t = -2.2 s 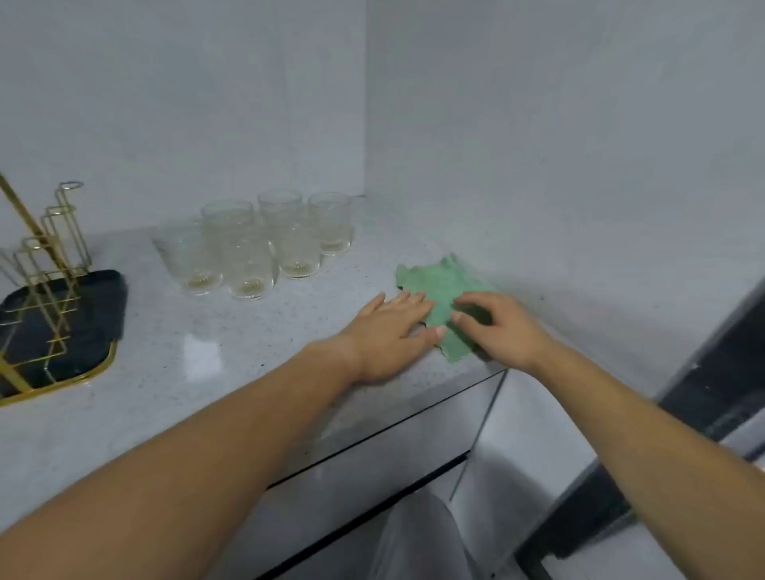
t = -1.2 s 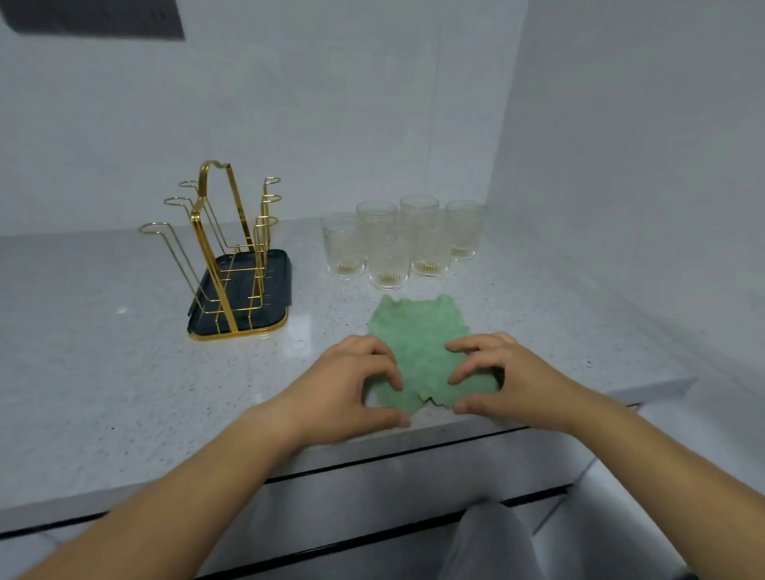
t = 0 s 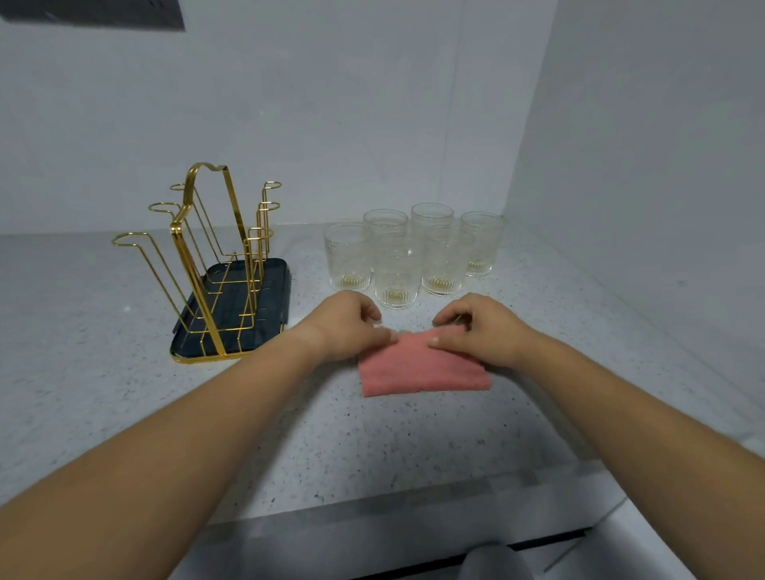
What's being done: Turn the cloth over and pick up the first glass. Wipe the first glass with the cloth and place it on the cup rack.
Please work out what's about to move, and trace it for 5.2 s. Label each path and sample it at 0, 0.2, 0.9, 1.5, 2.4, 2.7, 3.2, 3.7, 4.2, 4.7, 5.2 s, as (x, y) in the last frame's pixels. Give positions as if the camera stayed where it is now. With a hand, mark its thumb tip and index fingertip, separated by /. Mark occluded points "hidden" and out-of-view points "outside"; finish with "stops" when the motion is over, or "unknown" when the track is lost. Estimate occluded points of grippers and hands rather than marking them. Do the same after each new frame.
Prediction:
pink and green cloth: (422, 364) (422, 363) (468, 314) (435, 298) (405, 302) (388, 339) (391, 319) (380, 323) (389, 361) (411, 325) (406, 329)
clear patterned glass: (397, 271) (397, 271) (397, 271) (398, 264) (380, 288) (373, 320) (375, 323) (366, 318) (367, 350) (385, 359) (378, 352)
left hand: (398, 332)/(380, 328) (391, 346)/(376, 339) (405, 284)/(374, 271) (425, 276)/(375, 258) (374, 275)/(390, 267) (353, 304)/(385, 301) (356, 297)/(385, 297) (345, 287)/(376, 290) (348, 321)/(384, 327) (368, 330)/(395, 333) (368, 329)/(401, 325)
right hand: (427, 339)/(433, 324) (437, 344)/(441, 332) (473, 275)/(460, 277) (446, 261)/(430, 266) (396, 278)/(410, 228) (384, 295)/(395, 247) (390, 261)/(394, 249) (382, 272)/(383, 248) (398, 313)/(397, 267) (422, 278)/(393, 256) (420, 283)/(399, 257)

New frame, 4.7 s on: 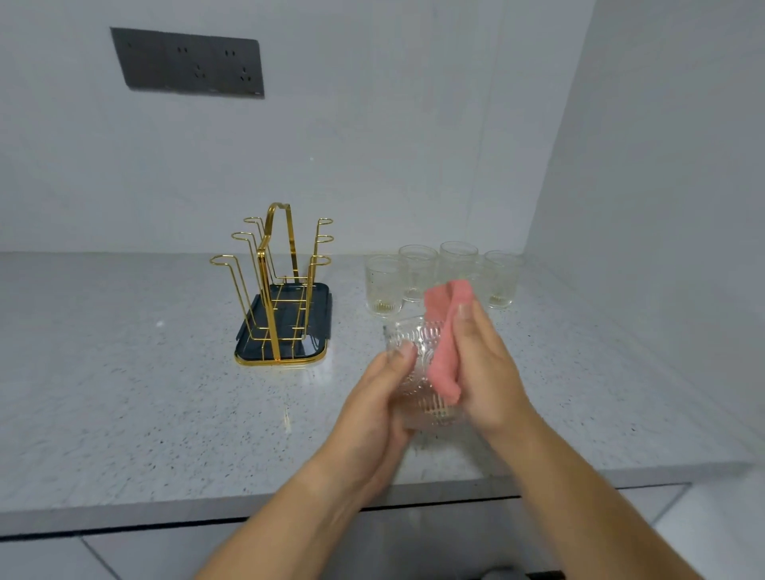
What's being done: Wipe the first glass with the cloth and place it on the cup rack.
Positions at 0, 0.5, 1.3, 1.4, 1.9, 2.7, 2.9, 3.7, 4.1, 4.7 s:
pink and green cloth: (446, 337) (442, 341) (420, 371) (427, 344) (418, 375) (434, 380) (416, 393) (434, 369) (437, 375) (444, 363)
clear patterned glass: (420, 368) (415, 362) (393, 372) (399, 370) (399, 354) (408, 367) (397, 347) (405, 363) (409, 363) (410, 373)
left hand: (412, 339)/(429, 347) (412, 338)/(435, 339) (398, 338)/(433, 340) (396, 334)/(430, 333) (368, 335)/(415, 331) (408, 333)/(428, 336) (377, 319)/(428, 325) (387, 345)/(430, 340) (412, 353)/(426, 354) (410, 362)/(426, 358)
right hand: (458, 299)/(433, 283) (456, 303)/(436, 284) (431, 331)/(415, 304) (438, 311)/(421, 285) (430, 336)/(427, 299) (442, 340)/(434, 304) (417, 355)/(432, 304) (446, 331)/(436, 298) (449, 339)/(435, 294) (450, 343)/(430, 314)

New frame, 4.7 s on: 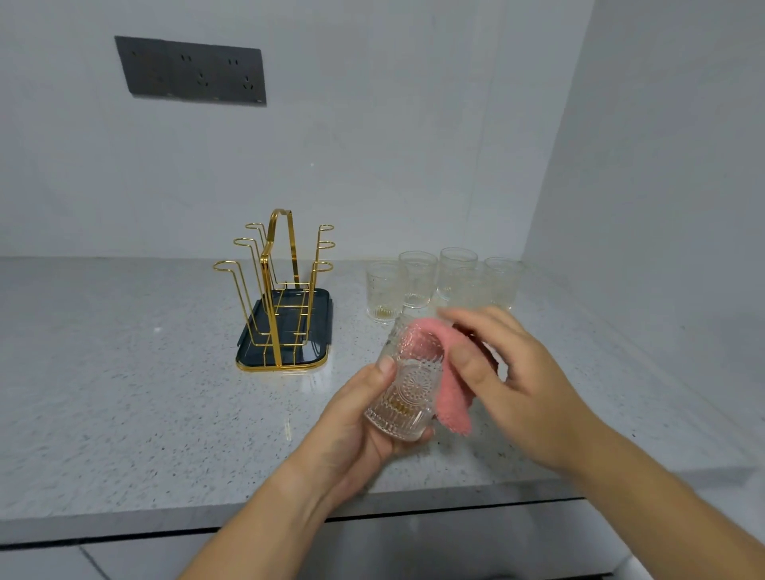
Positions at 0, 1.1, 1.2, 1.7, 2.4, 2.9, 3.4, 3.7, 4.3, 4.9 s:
pink and green cloth: (447, 368) (433, 431) (434, 427) (438, 426) (431, 422) (441, 447) (455, 398) (439, 422) (440, 421) (444, 389)
clear patterned glass: (412, 378) (428, 411) (426, 407) (431, 412) (429, 405) (434, 431) (443, 396) (434, 408) (429, 408) (418, 387)
left hand: (414, 367)/(428, 363) (418, 374)/(424, 395) (420, 372)/(424, 393) (418, 365)/(454, 413) (397, 358)/(431, 425) (422, 386)/(447, 443) (420, 369)/(422, 381) (412, 361)/(450, 429) (410, 365)/(452, 420) (393, 357)/(402, 378)
right hand: (453, 348)/(433, 320) (422, 513)/(386, 438) (413, 487)/(396, 445) (414, 436)/(416, 456) (409, 436)/(394, 439) (424, 470)/(407, 465) (425, 410)/(404, 403) (423, 445)/(411, 451) (424, 451)/(408, 447) (467, 379)/(441, 400)

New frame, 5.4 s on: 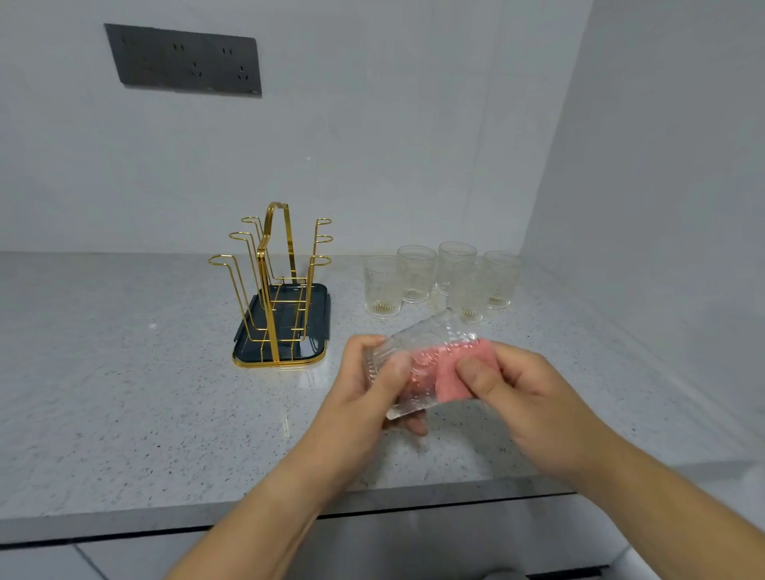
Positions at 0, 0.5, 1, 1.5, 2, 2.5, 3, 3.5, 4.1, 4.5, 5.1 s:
pink and green cloth: (452, 370) (450, 373) (468, 351) (465, 356) (465, 359) (471, 355) (461, 373) (484, 307) (435, 340) (418, 365) (442, 333)
clear patterned glass: (421, 364) (429, 374) (434, 350) (433, 352) (435, 354) (431, 355) (429, 378) (408, 357) (397, 353) (378, 326) (390, 339)
left hand: (412, 347)/(404, 352) (409, 341)/(442, 369) (451, 361)/(423, 333) (451, 389)/(417, 315) (449, 379)/(419, 328) (444, 361)/(424, 345) (425, 362)/(454, 374) (423, 373)/(398, 333) (401, 333)/(411, 314) (398, 320)/(387, 305) (413, 334)/(401, 319)
right hand: (457, 349)/(440, 384) (464, 365)/(442, 379) (482, 342)/(448, 345) (474, 352)/(446, 350) (473, 353)/(446, 358) (477, 344)/(448, 350) (469, 353)/(447, 369) (509, 295)/(469, 307) (443, 315)/(409, 300) (427, 340)/(383, 336) (450, 320)/(428, 300)

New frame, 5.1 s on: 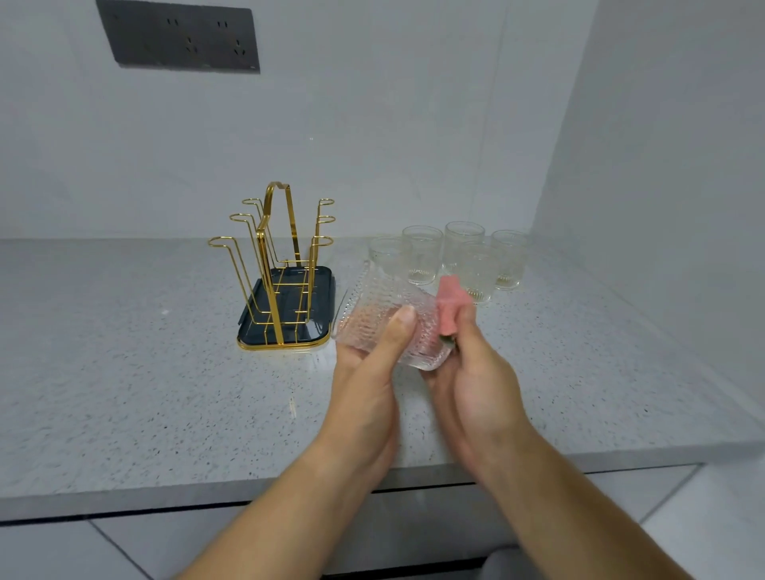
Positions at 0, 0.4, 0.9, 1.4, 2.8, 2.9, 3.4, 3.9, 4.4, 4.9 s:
pink and green cloth: (447, 313) (435, 342) (444, 369) (487, 369) hidden hidden hidden hidden hidden hidden
clear patterned glass: (392, 319) (378, 316) (393, 319) (407, 343) (222, 117) (215, 122) (227, 169) (243, 197) (245, 213) (247, 219)
left hand: (416, 314)/(404, 299) (413, 316)/(391, 302) (432, 330)/(393, 302) (438, 350)/(405, 319) (232, 125)/(224, 109) (229, 132)/(222, 118) (239, 181)/(235, 160) (252, 211)/(246, 193) (255, 226)/(245, 209) (255, 234)/(247, 216)
right hand: (455, 299)/(432, 280) (446, 325)/(410, 320) (457, 335)/(418, 345) (487, 356)/(477, 339) (224, 89)/(249, 90) (212, 95)/(243, 90) (215, 149)/(238, 134) (237, 181)/(249, 168) (241, 201)/(251, 187) (245, 207)/(250, 196)

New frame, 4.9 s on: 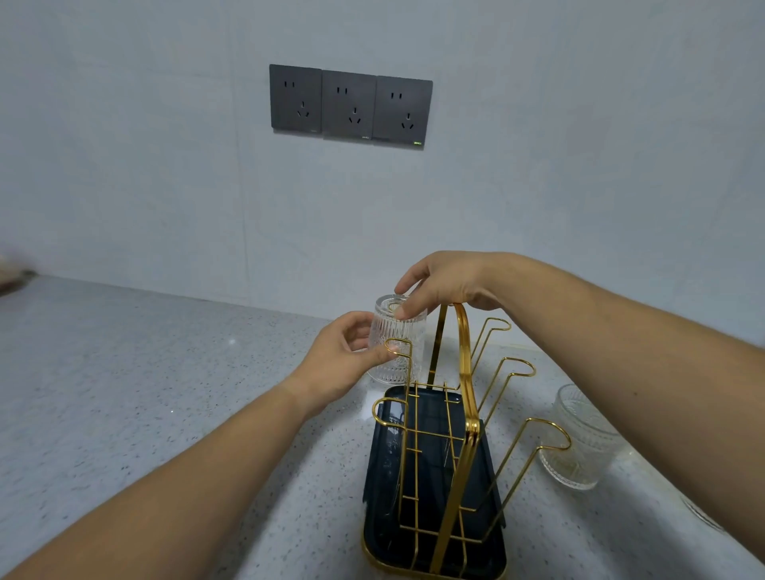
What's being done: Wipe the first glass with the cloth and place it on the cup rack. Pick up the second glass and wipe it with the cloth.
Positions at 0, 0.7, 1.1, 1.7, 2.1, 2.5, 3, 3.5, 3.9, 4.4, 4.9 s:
clear patterned glass: (397, 340) (411, 349) stops
clear patterned glass: (583, 440) (583, 440) (583, 440) (583, 440) (593, 438) (685, 483) outside outside outside outside outside
left hand: (396, 353)/(385, 322) (394, 282)/(384, 269) (615, 219)/(574, 185) (674, 446)/(548, 402) (638, 436)/(590, 416) (705, 494)/(670, 444) outside outside outside outside outside
right hand: (395, 320)/(396, 299) (513, 256)/(513, 258) (753, 415)/(740, 399) (640, 485)/(633, 442) (598, 463)/(598, 425) (700, 503)/(690, 454) outside outside outside outside outside

